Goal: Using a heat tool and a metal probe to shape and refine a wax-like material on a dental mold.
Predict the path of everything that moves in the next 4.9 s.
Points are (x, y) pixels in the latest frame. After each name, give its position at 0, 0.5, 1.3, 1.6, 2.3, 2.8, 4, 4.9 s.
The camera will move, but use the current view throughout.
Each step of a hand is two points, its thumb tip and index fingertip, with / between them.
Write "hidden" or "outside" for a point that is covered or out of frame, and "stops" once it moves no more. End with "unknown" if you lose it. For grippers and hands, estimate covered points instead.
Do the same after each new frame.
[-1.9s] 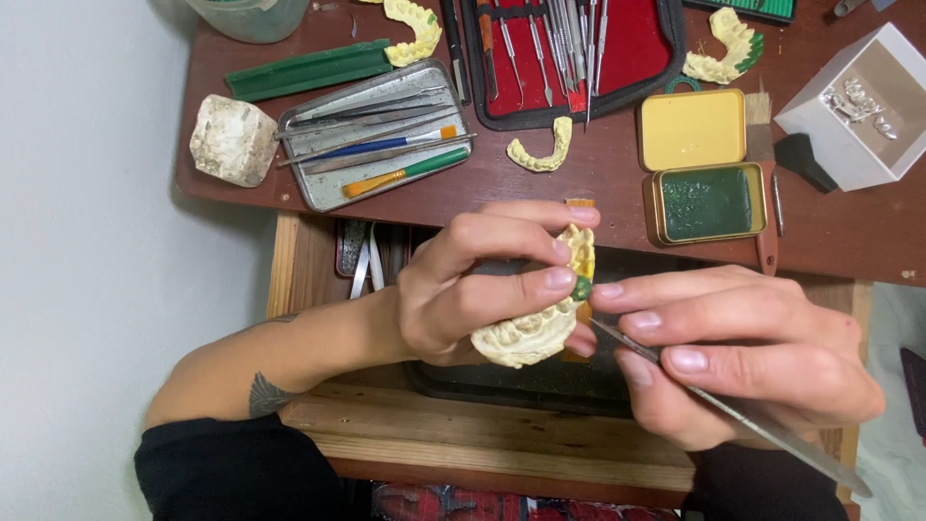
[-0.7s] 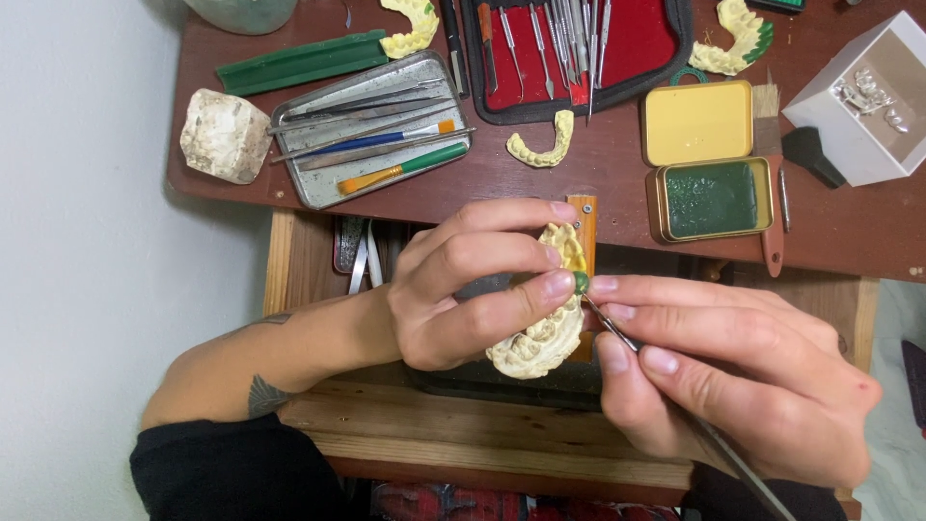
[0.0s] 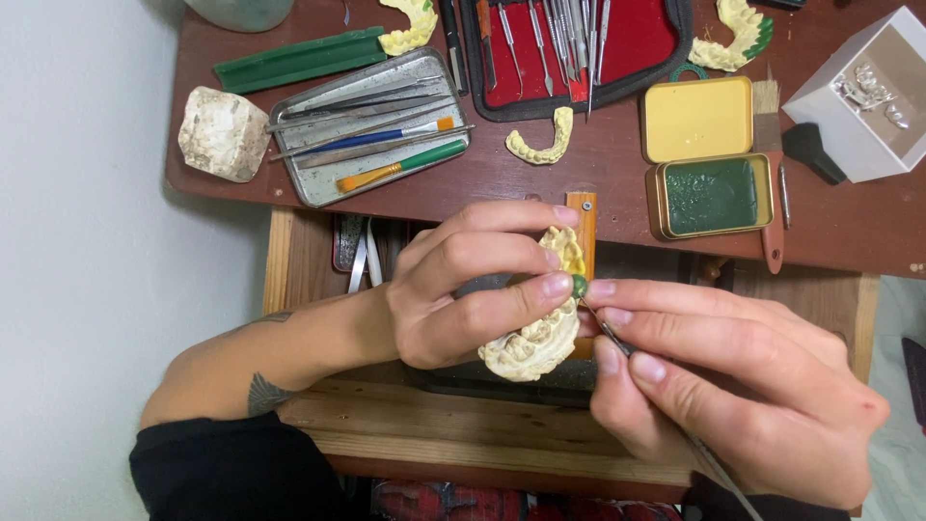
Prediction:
yellow plaster dental mold with green wax tooth: (543, 321) (539, 323) (510, 307) (509, 306) (510, 300) (513, 302) (515, 300) (537, 308)
metal scalpel carving tool: (683, 426) (686, 422) (732, 419) (729, 418) (723, 420) (713, 427) (740, 420) (760, 403)
left hand: (542, 297)/(558, 281) (549, 295)/(560, 279) (570, 317)/(547, 285) (563, 313)/(538, 286) (560, 306)/(540, 279) (566, 317)/(552, 287) (572, 323)/(558, 290) (598, 331)/(570, 280)
right hand: (591, 346)/(627, 360) (589, 353)/(628, 362) (595, 361)/(618, 353) (582, 352)/(624, 352) (580, 342)/(623, 347) (599, 357)/(628, 351) (586, 343)/(637, 348) (627, 320)/(690, 333)

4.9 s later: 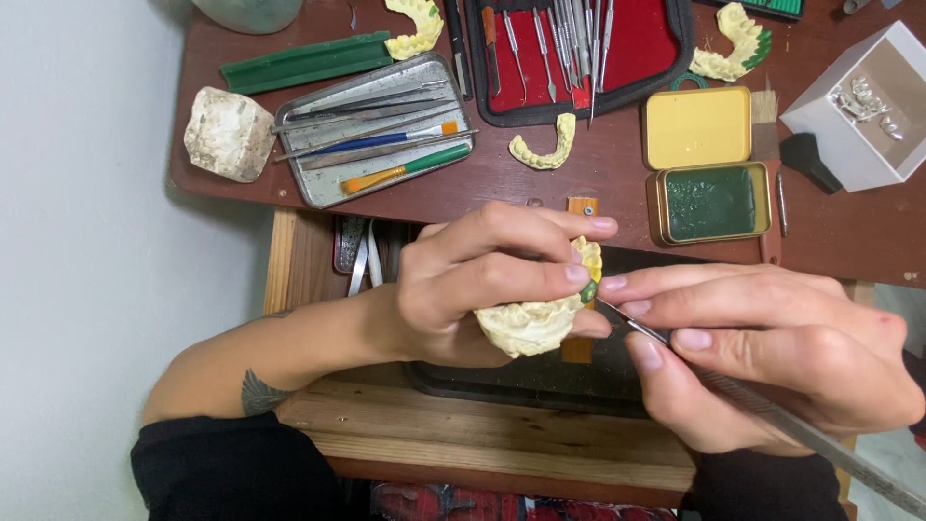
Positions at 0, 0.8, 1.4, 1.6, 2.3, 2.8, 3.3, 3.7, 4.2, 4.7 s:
metal scalpel carving tool: (760, 407) (742, 412) (744, 408) (759, 402) (746, 409) (742, 407) (758, 405) (753, 419) (746, 425) (729, 439)
left hand: (601, 335)/(576, 284) (562, 327)/(578, 277) (564, 309)/(575, 274) (561, 329)/(573, 279) (593, 322)/(576, 277) (592, 324)/(573, 279) (598, 325)/(579, 282) (592, 336)/(579, 282) (597, 342)/(582, 289) (595, 347)/(585, 294)
right hand: (629, 324)/(691, 337) (596, 328)/(647, 345) (615, 322)/(659, 336) (631, 331)/(678, 327) (616, 333)/(655, 333) (613, 328)/(658, 339) (626, 336)/(659, 336) (620, 345)/(663, 345) (632, 356)/(644, 355) (632, 369)/(645, 361)

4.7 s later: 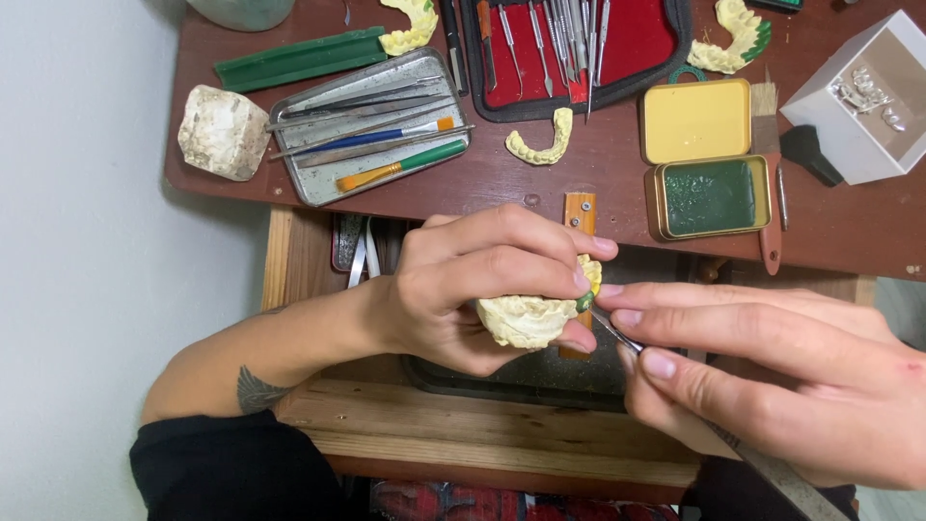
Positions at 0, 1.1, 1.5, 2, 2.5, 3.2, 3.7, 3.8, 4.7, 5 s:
yellow plaster dental mold with green wax tooth: (538, 311) (536, 308) (539, 309) (536, 305) (536, 264) (572, 234) (583, 255) (583, 255) (582, 267) (583, 267)
metal scalpel carving tool: (726, 437) (756, 415) (745, 426) (746, 421) (772, 409) (754, 427) (759, 421) (759, 422) (734, 433) (734, 434)
left hand: (591, 344)/(580, 291) (587, 351)/(582, 289) (593, 350)/(585, 292) (591, 349)/(580, 286) (563, 332)/(541, 223) (554, 295)/(608, 154) (558, 295)/(602, 189) (558, 293)/(603, 188) (557, 304)/(611, 206) (560, 306)/(609, 209)
right hand: (628, 366)/(641, 359) (638, 353)/(666, 338) (628, 351)/(648, 356) (630, 358)/(649, 342) (639, 344)/(680, 340) (623, 367)/(668, 363) (632, 343)/(675, 351) (630, 345)/(669, 352) (614, 378)/(647, 375) (612, 371)/(645, 373)

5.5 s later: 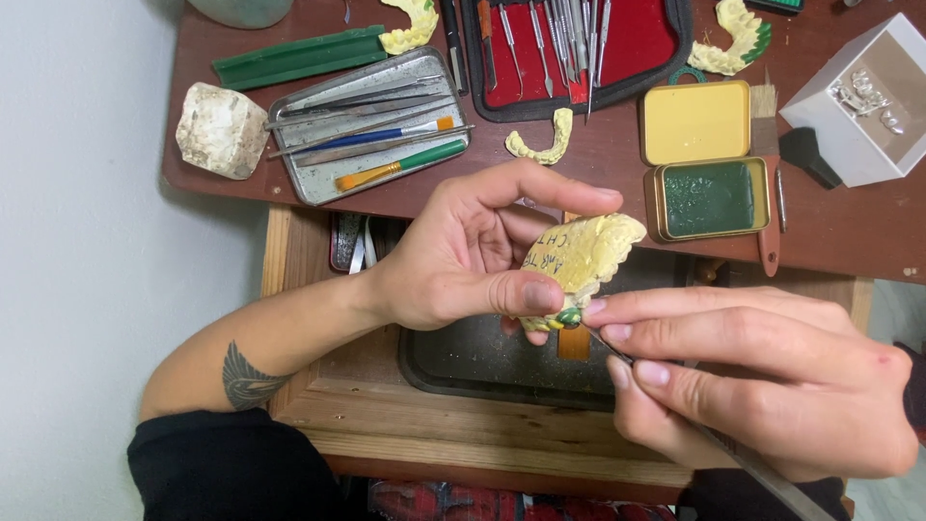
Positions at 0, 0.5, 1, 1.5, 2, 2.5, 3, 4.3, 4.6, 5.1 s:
metal scalpel carving tool: (716, 437) (710, 439) (758, 428) (763, 409) (764, 404) (763, 391) (758, 403) (744, 421) stops
left hand: (559, 301)/(604, 209) (560, 302)/(609, 214) (557, 321)/(610, 217) (558, 327)/(601, 213) (555, 323)/(585, 205) (556, 309)/(581, 201) (554, 320)/(588, 200) (556, 308)/(590, 200) (554, 308)/(592, 201) (555, 335)/(556, 197)
right hand: (614, 374)/(637, 373) (649, 391)/(622, 345) (634, 370)/(667, 370) (628, 354)/(676, 359) (630, 342)/(669, 349) (619, 339)/(666, 337) (631, 349)/(670, 345) (612, 366)/(642, 361) (613, 361)/(653, 365) (647, 363)/(680, 368)

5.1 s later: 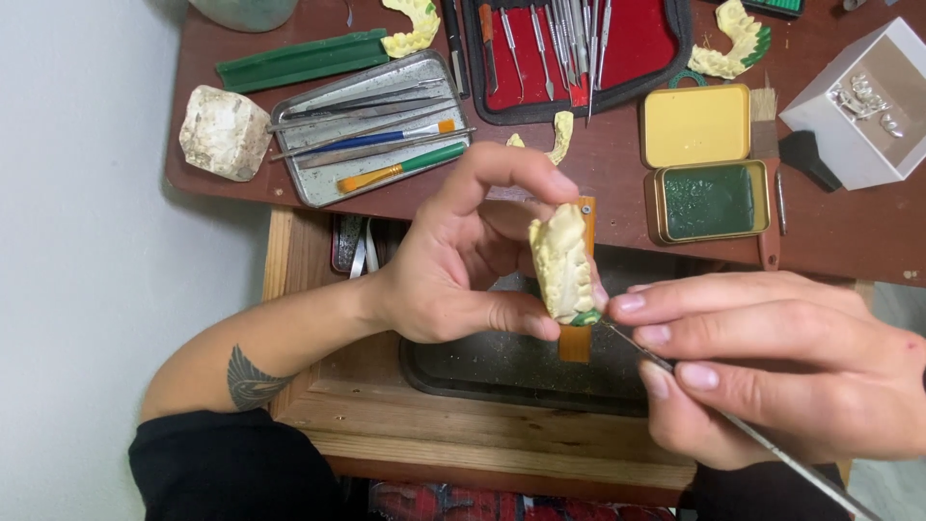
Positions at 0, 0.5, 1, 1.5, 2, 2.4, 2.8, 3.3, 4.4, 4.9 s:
yellow plaster dental mold with green wax tooth: (566, 266) (546, 323) (545, 330) (544, 333) (543, 335) (543, 333) (549, 321) stops
metal scalpel carving tool: (745, 427) (722, 429) (718, 434) (717, 440) (708, 440) (727, 433) (728, 426) (735, 432) (746, 429) (749, 423)
left hand: (556, 338)/(558, 200) (581, 350)/(489, 316) (553, 330)/(487, 321) (520, 302)/(549, 307) (529, 313)/(487, 325) (558, 352)/(476, 334) (583, 352)/(523, 309) stops
right hand: (648, 366)/(680, 371) (628, 376)/(673, 375) (622, 385)/(664, 382) (622, 392)/(658, 392) (613, 380)/(651, 387) (626, 371)/(660, 377) (615, 353)/(663, 359) (611, 367)/(649, 368) (612, 360)/(651, 365) (618, 372)/(656, 367)

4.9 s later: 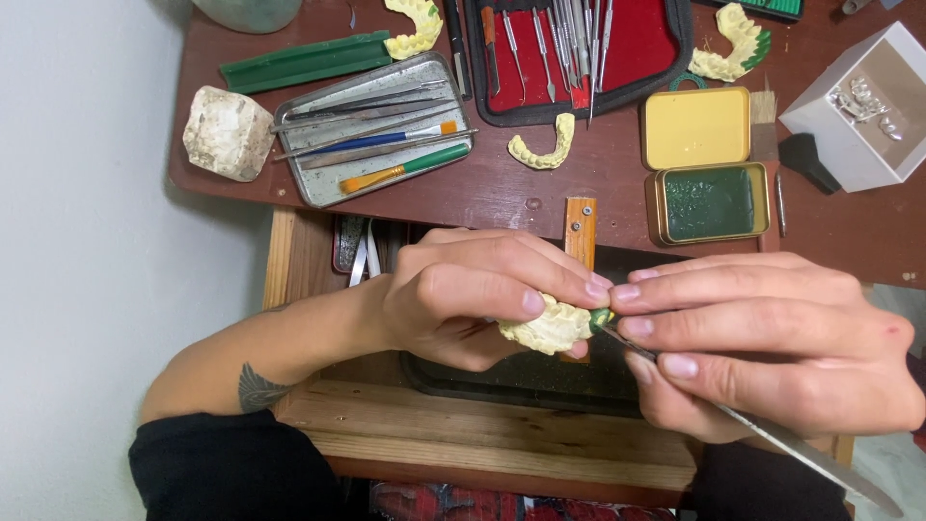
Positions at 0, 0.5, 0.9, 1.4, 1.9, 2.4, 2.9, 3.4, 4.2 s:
yellow plaster dental mold with green wax tooth: (553, 321) (554, 323) (553, 319) (550, 306) (562, 293) (579, 294) stops
metal scalpel carving tool: (752, 421) (764, 401) (772, 388) (752, 426) (767, 429) (705, 426) (697, 423) (692, 423) (687, 430)
left hand: (585, 353)/(534, 304) (587, 353)/(536, 310) (583, 353)/(530, 303) (568, 327)/(528, 297) (575, 328)/(535, 290) (572, 328)/(539, 309) stops
right hand: (622, 370)/(660, 366) (622, 353)/(671, 360) (629, 335)/(679, 338) (647, 355)/(686, 365) (672, 365)/(712, 372) (614, 355)/(652, 365) (605, 352)/(645, 363) (601, 350)/(646, 367) (600, 359)/(641, 372)

